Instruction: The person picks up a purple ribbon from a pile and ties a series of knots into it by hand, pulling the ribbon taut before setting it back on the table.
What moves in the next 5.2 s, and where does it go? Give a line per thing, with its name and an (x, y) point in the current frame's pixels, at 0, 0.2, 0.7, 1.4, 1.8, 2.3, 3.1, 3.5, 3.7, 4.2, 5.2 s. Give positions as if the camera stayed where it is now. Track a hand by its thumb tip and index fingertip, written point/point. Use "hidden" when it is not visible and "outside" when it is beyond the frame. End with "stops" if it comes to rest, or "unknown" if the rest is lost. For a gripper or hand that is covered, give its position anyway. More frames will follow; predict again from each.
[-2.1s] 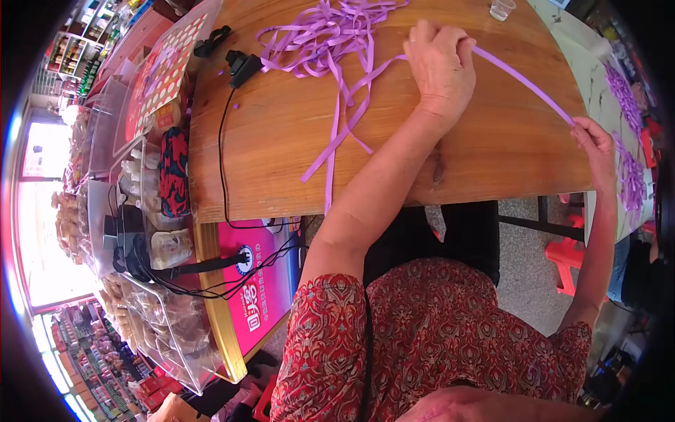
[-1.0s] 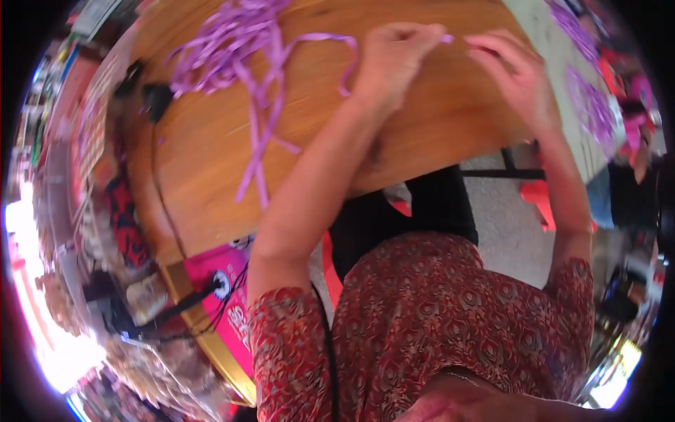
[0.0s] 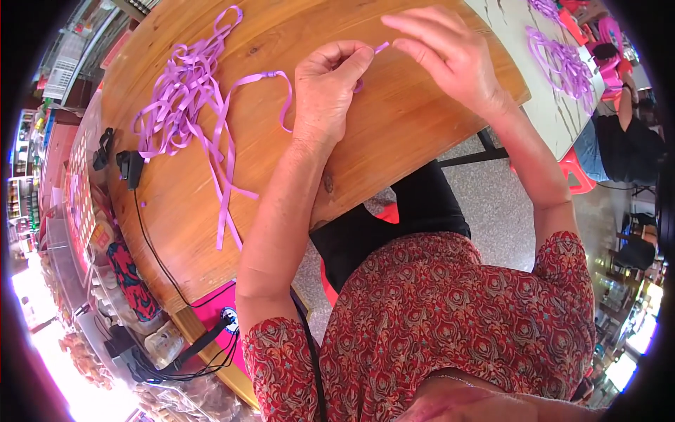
left hand: (370, 52)/(369, 50) (371, 53)/(372, 53) (379, 60)/(379, 53) (377, 52)/(375, 43) (376, 54)/(376, 49) (377, 54)/(382, 54) (382, 59)/(380, 59) (380, 54)/(376, 56) (379, 54)/(374, 55) (369, 53)/(374, 45) (383, 58)/(384, 48)
right hand: (408, 34)/(401, 21) (395, 55)/(386, 39) (411, 57)/(403, 48) (397, 50)/(375, 27) (388, 54)/(381, 40) (393, 60)/(384, 44) (395, 59)/(384, 54) (397, 52)/(397, 38) (401, 58)/(402, 48) (385, 47)/(376, 43) (400, 49)/(399, 45)

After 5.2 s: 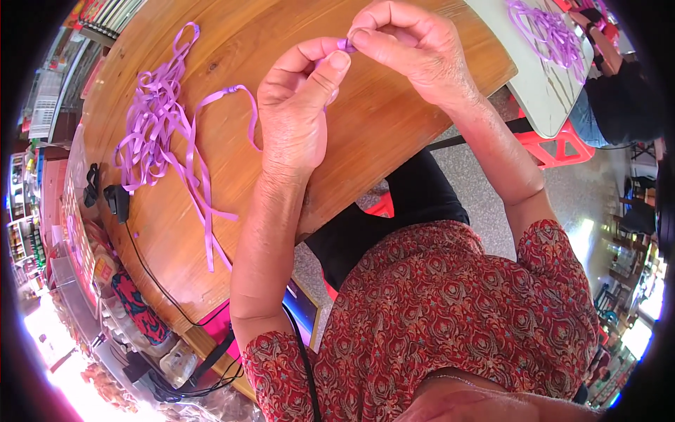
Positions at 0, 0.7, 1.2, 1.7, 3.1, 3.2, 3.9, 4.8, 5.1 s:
purple ribbon: (242, 88) (241, 88) (243, 87) (238, 90) (236, 91) (236, 90) (342, 43) (269, 129) (262, 130)
left hand: (340, 56)/(341, 43) (338, 53)/(346, 51) (347, 58)/(354, 59) (347, 60)/(350, 65) (46, 182)/(58, 157) (48, 185)/(58, 162) (349, 64)/(336, 41) (344, 47)/(349, 46) (332, 51)/(324, 47)
right hand: (359, 42)/(357, 37) (378, 30)/(363, 17) (368, 73)/(354, 48) (384, 43)/(381, 38) (386, 62)/(373, 59) (390, 55)/(377, 52) (360, 40)/(336, 30) (365, 36)/(343, 25) (384, 33)/(369, 25)

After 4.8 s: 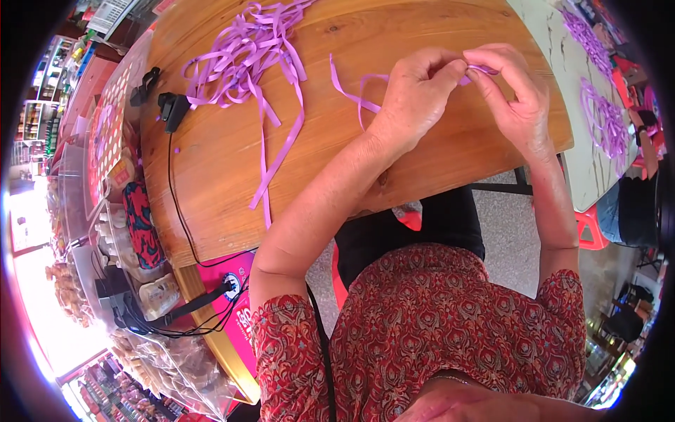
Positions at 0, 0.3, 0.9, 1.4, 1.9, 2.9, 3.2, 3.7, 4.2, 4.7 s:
purple ribbon: (371, 105) (360, 104) (423, 103) (421, 92) (442, 125) (368, 106) stops
left hand: (462, 69)/(462, 70) (449, 67)/(442, 61) (450, 63)/(449, 63) (461, 80)/(458, 57) (461, 88)/(462, 85) (461, 83)/(460, 82) (455, 77)/(455, 72) (456, 81)/(456, 75) (461, 79)/(463, 82) (451, 83)/(452, 84)
right hand: (481, 69)/(472, 53) (491, 73)/(485, 61) (504, 68)/(500, 54) (500, 73)/(495, 59) (508, 83)/(516, 66) (492, 106)/(478, 95) (481, 85)/(466, 61) (470, 86)/(463, 70) (474, 91)/(459, 70) (472, 92)/(459, 77)

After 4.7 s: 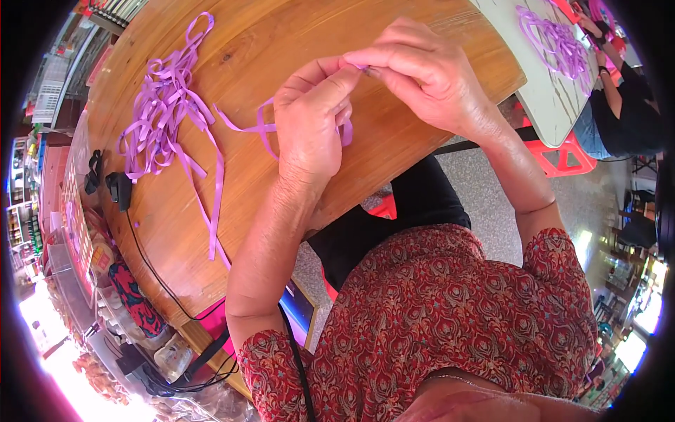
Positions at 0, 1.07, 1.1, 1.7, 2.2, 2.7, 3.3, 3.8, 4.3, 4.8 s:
left hand: (353, 67)/(356, 66) (351, 59)/(348, 60) (351, 58)/(348, 60) (346, 53)/(359, 51) (340, 49)/(346, 47) (345, 54)/(350, 49) (357, 65)/(360, 55) (360, 62)/(361, 55) (357, 64)/(358, 58) (354, 67)/(356, 59)
right hand: (382, 67)/(358, 57) (368, 59)/(368, 50) (368, 60)/(367, 50) (378, 45)/(366, 53) (388, 44)/(390, 25) (382, 61)/(383, 49) (380, 55)/(387, 53) (393, 48)/(381, 42) (395, 42)/(388, 38) (400, 56)/(396, 13)

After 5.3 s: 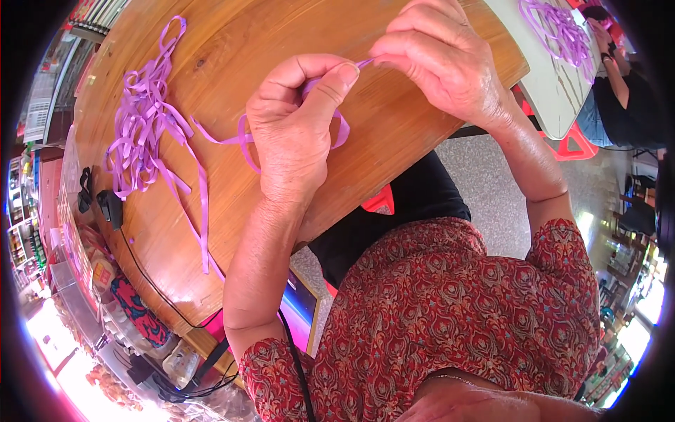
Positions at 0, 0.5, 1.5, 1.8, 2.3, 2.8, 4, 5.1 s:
purple ribbon: (244, 138) (338, 118) (244, 138) (241, 138) (243, 138) (244, 137) (339, 124) (345, 117)
left hand: (349, 71)/(344, 65) (308, 59)/(309, 57) (341, 67)/(337, 60) (329, 64)/(324, 49) (336, 63)/(334, 56) (338, 70)/(341, 66) (324, 65)/(322, 61) (315, 55)/(323, 47)
right hand: (395, 67)/(393, 50) (462, 16)/(459, 9) (397, 88)/(378, 86) (372, 56)/(343, 45) (352, 59)/(334, 38) (367, 73)/(346, 52) (355, 55)/(358, 45) (361, 53)/(349, 47)

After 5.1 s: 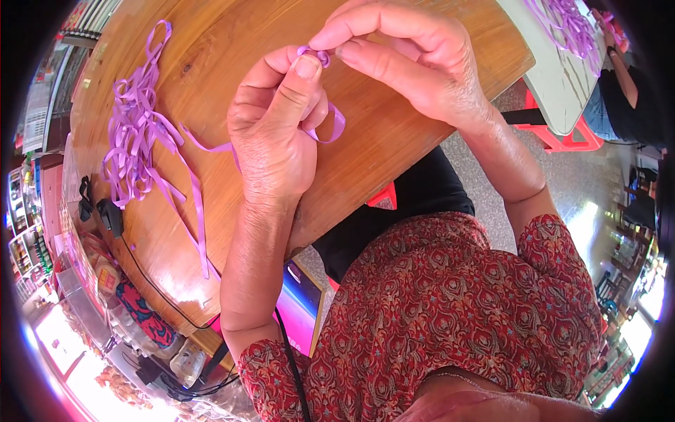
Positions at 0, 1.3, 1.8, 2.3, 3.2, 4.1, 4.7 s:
purple ribbon: (337, 123) (335, 124) (339, 127) (341, 124) (299, 108) (297, 88) (326, 134)
left hand: (303, 57)/(312, 47) (313, 64)/(314, 57) (328, 70)/(328, 68) (314, 66)/(317, 62) (241, 47)/(241, 28) (283, 100)/(277, 92) (294, 158)/(287, 141)
right hand: (352, 55)/(338, 51) (354, 41)/(338, 19) (370, 58)/(363, 53) (408, 50)/(408, 25) (434, 10)/outside (315, 98)/(288, 68) (366, 127)/(355, 117)

